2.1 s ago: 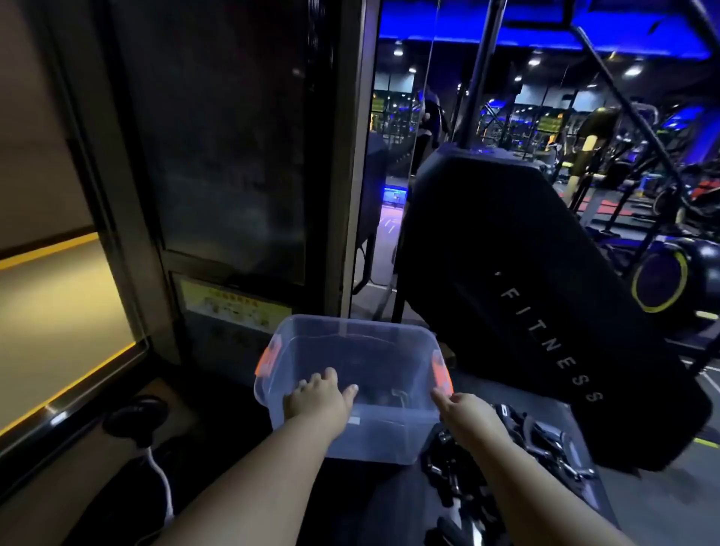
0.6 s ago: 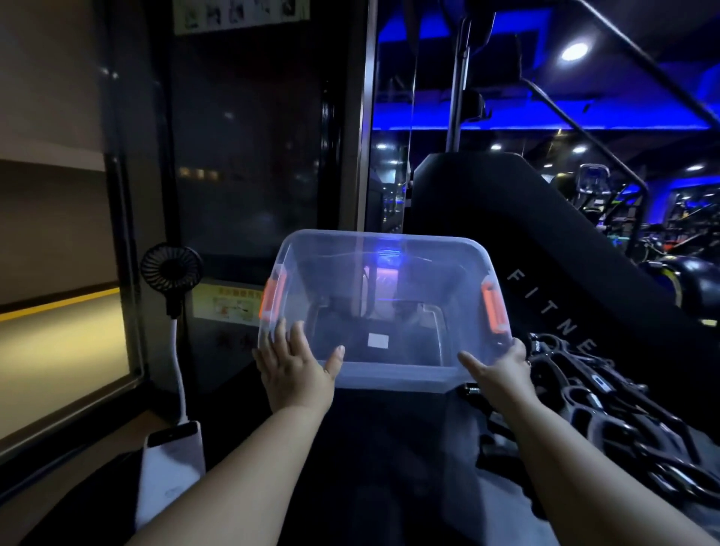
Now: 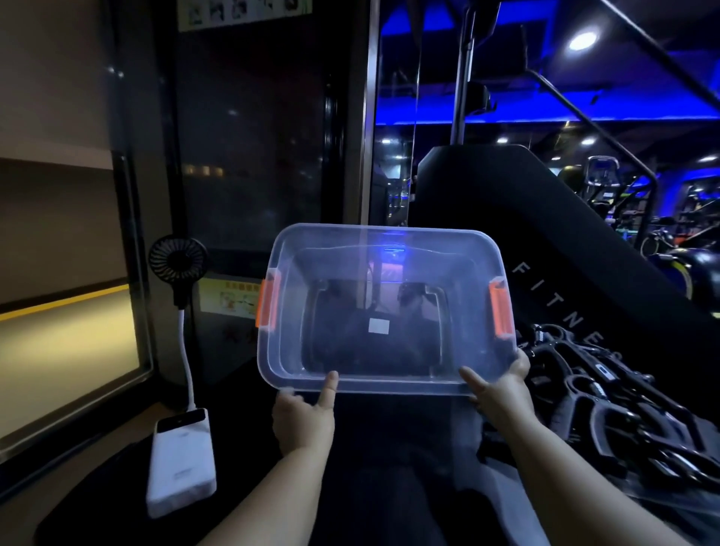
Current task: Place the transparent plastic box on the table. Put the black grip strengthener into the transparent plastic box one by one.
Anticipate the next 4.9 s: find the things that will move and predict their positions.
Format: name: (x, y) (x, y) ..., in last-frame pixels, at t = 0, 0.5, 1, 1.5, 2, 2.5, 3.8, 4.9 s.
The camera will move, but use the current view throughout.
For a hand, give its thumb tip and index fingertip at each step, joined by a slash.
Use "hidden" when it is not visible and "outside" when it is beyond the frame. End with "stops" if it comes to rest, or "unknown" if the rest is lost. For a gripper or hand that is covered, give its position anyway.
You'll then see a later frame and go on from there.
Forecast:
transparent plastic box with orange latches: (385, 311) (373, 311) (374, 309) (372, 311) (370, 308) (366, 308) (361, 316) (359, 317)
black grip strengthener: hidden hidden hidden hidden hidden hidden (601, 420) (466, 366)
left hand: (336, 370)/(305, 394) (369, 366)/(372, 390) (380, 362)/(370, 396) (367, 368)/(354, 388) (368, 369)/(350, 386) (366, 371)/(346, 383) (345, 374)/(353, 394) (339, 385)/(331, 398)
right hand: (458, 369)/(507, 347) (449, 368)/(493, 343) (447, 368)/(490, 343) (447, 370)/(495, 343) (447, 375)/(486, 362) (502, 380)/(518, 362) (547, 413)/(625, 384) (474, 347)/(477, 343)

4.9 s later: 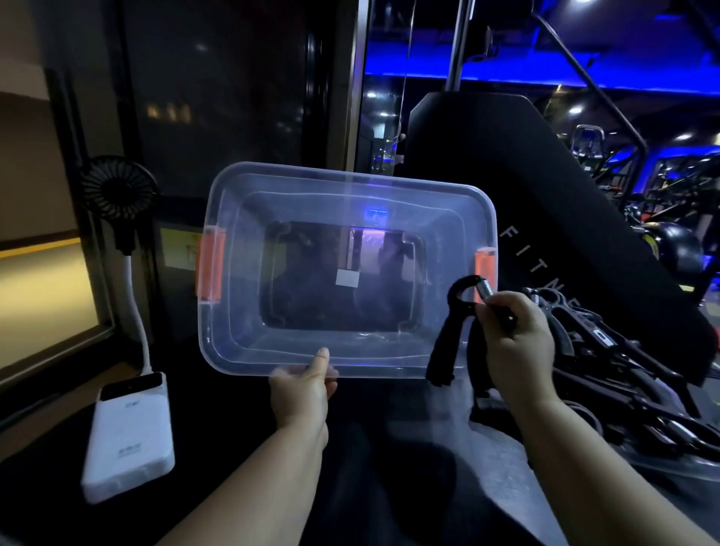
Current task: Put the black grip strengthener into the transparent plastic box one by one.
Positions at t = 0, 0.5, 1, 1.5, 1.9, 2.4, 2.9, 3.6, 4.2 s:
black grip strengthener: (468, 329) (427, 309) (422, 303) (420, 299) (416, 297) (416, 300) (417, 301) (423, 299) (423, 299)
right hand: (478, 308)/(482, 304) (437, 290)/(436, 282) (430, 300)/(423, 289) (428, 271)/(433, 283) (427, 286)/(422, 284) (410, 304)/(422, 264) (413, 300)/(418, 270) (418, 314)/(435, 269) (536, 367)/(564, 355)

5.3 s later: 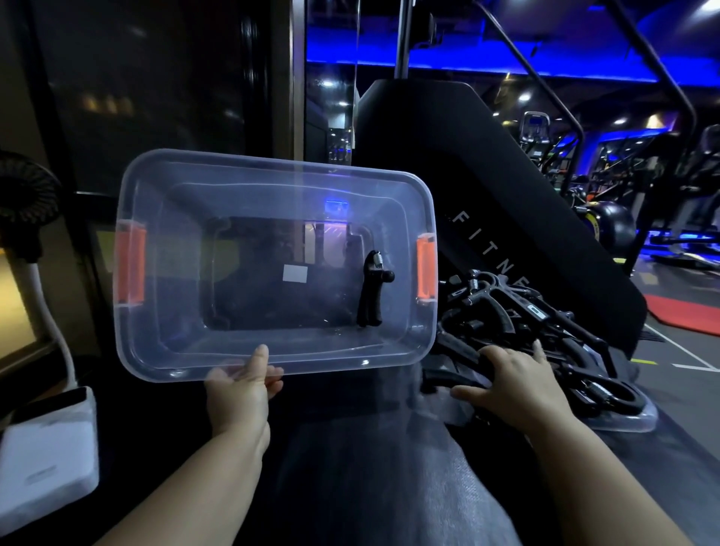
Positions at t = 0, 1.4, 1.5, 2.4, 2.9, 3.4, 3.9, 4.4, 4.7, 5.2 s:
black grip strengthener: (467, 369) (400, 274) (387, 280) (365, 290) stops
right hand: (449, 386)/(479, 361) (386, 267)/(385, 273) (375, 275)/(375, 275) (371, 293)/(381, 280) (363, 309)/(365, 280) (356, 312)/(362, 287) (364, 303)/(362, 291) (362, 307)/(365, 296) (359, 307)/(356, 279) (370, 314)/(381, 303)

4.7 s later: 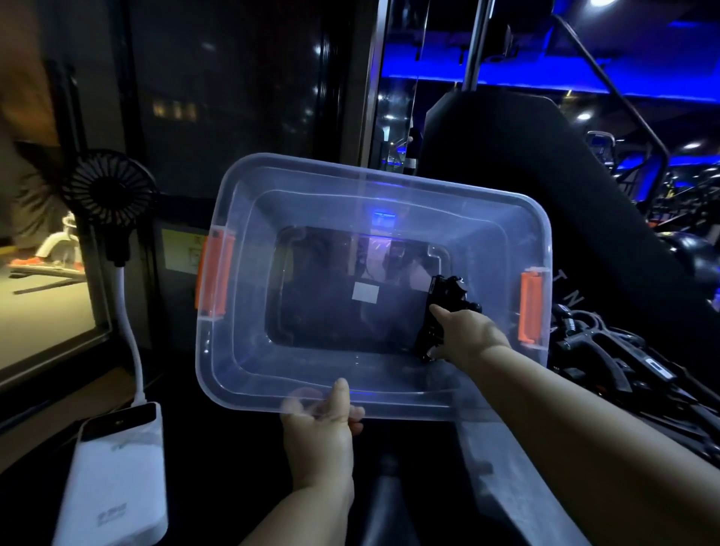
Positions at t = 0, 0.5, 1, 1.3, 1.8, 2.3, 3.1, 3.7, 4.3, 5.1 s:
black grip strengthener: hidden hidden (646, 426) (653, 429) (635, 434) (611, 431) (606, 458) (610, 489) (604, 455) (444, 333)
right hand: (436, 338)/(432, 306) (468, 355)/(479, 343) (602, 412)/(617, 401) (625, 423)/(626, 404) (586, 425)/(603, 430) (572, 432)/(599, 413) (559, 428)/(603, 441) (578, 439)/(561, 431) (607, 413)/(567, 350) (450, 324)/(443, 287)

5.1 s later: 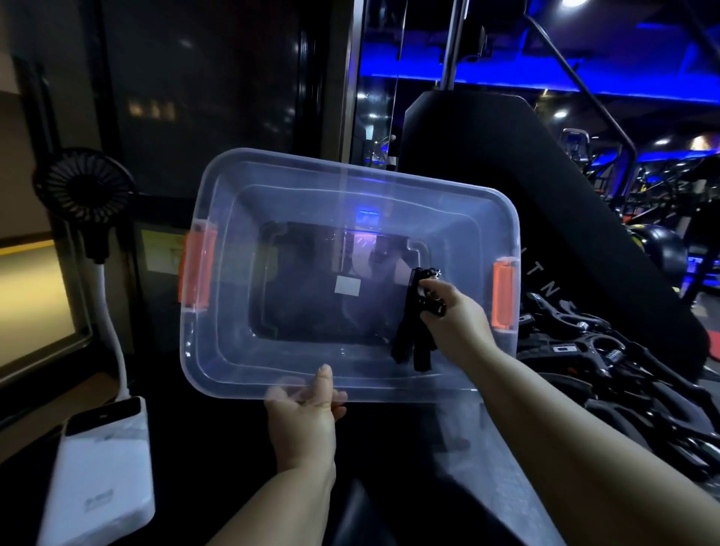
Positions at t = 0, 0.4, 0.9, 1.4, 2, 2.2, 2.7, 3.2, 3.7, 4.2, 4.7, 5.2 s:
transparent plastic box with orange latches: (348, 278) (347, 280) (351, 280) (352, 278) (354, 278) (352, 278) (351, 278) (348, 276) (327, 281) (315, 276) (319, 279) (320, 281)
black grip strengthener: (419, 319) (408, 315) (404, 312) (405, 311) (402, 313) (401, 312) (402, 309) (376, 303) stops
black grip strengthener: hidden hidden hidden hidden hidden hidden hidden hidden (554, 362) (554, 362) (554, 362) (543, 374)
left hand: (322, 363)/(309, 376) (321, 366)/(307, 375) (322, 364)/(308, 373) (322, 364)/(308, 372) (324, 364)/(310, 371) (322, 364)/(308, 374) (320, 365)/(307, 375) (323, 363)/(310, 376) (306, 367)/(299, 380) (308, 359)/(304, 381) (312, 357)/(309, 381) (315, 361)/(311, 383)
right hand: (427, 312)/(420, 278) (415, 310)/(416, 272) (412, 308)/(413, 284) (413, 304)/(427, 288) (395, 314)/(407, 274) (394, 313)/(408, 271) (397, 305)/(418, 262) (505, 314)/(530, 285) (469, 322)/(481, 298) (456, 311)/(462, 295) (515, 336)/(507, 337) (495, 387)/(510, 357)

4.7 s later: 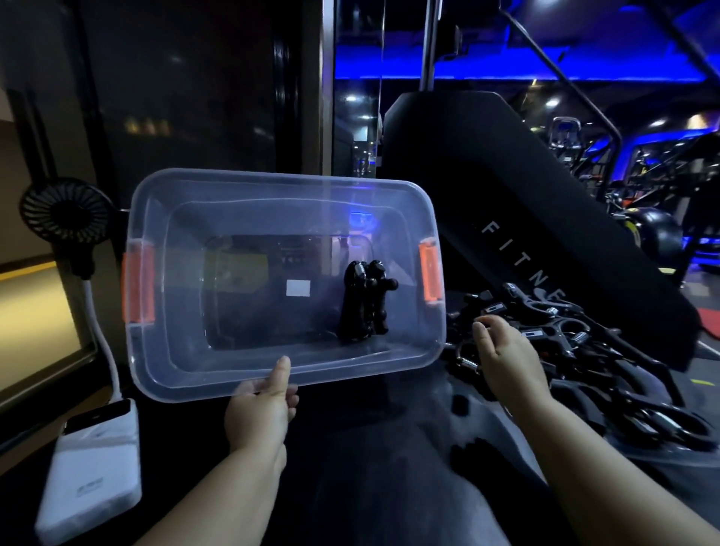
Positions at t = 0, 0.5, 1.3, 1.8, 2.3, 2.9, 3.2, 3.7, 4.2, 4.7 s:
black grip strengthener: (512, 349) (506, 359) (501, 374) (500, 372) (484, 363) (480, 358) (480, 343) (393, 308) (342, 308) (341, 306)
right hand: (477, 324)/(472, 325) (464, 374)/(480, 345) (476, 397)/(499, 350) (482, 403)/(522, 352) (482, 384)/(498, 328) (483, 355)/(497, 320) (493, 339)/(511, 304) (403, 299)/(421, 266) (346, 299)/(358, 272) (342, 296)/(359, 273)

